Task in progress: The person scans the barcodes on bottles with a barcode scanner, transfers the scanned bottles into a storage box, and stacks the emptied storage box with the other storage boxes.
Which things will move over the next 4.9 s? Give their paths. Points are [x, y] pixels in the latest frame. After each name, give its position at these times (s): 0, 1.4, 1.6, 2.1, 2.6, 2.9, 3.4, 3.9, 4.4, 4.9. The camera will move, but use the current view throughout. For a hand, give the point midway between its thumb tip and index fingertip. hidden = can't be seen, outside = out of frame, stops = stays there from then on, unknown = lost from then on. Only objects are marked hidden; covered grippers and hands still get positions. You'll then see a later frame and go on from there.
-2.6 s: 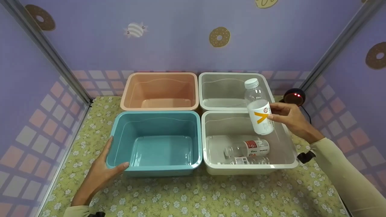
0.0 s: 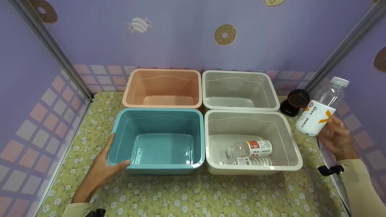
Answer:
clear bottle with white and orange label: [321, 107] hidden [307, 108] [303, 107] [302, 106] [303, 105] [304, 102] [302, 98] [300, 95] [297, 91]

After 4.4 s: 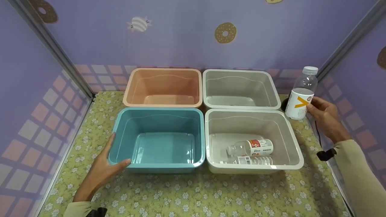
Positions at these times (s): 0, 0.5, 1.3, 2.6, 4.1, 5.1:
clear bottle with white and orange label: [302, 93] [298, 90] [284, 91] [269, 90] [251, 88] [237, 86]
right hand: [302, 100] [298, 96] [286, 95] [272, 94] [255, 90] [240, 87]

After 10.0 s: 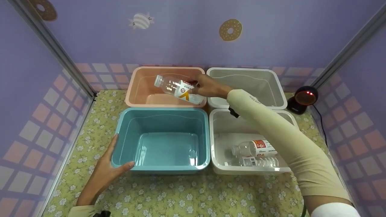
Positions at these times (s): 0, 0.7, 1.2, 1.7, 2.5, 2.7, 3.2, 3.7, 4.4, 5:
clear bottle with white and orange label: [180, 90] [178, 94] [176, 101] stops
right hand: [184, 87] [182, 92] [186, 90] [200, 92] [217, 101] [219, 105] [227, 114] [234, 123] [238, 130] [240, 138]

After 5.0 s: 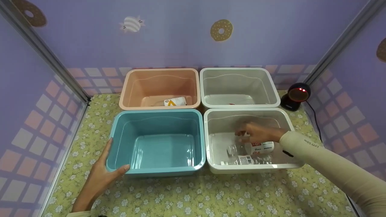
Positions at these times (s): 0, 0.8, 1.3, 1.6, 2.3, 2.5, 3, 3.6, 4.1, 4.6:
clear bottle with white, red and orange label: [251, 147] [250, 147] [250, 144] [249, 143] [248, 136] [248, 134] [249, 131] [252, 128] [253, 126] [259, 124]
right hand: [235, 137] [236, 145] [239, 141] [240, 139] [240, 128] [241, 126] [245, 120] [250, 115] [252, 113] [260, 109]

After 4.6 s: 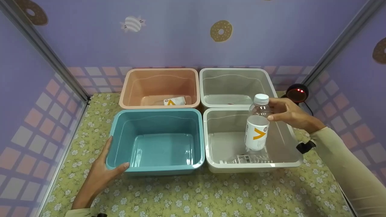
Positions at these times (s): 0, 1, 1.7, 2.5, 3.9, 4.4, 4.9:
clear bottle with white, red and orange label: [258, 123] [268, 118] [281, 111] [293, 104] [310, 102] [311, 103] [308, 106]
right hand: [259, 109] [272, 103] [286, 98] [299, 93] [317, 93] [317, 96] [312, 100]

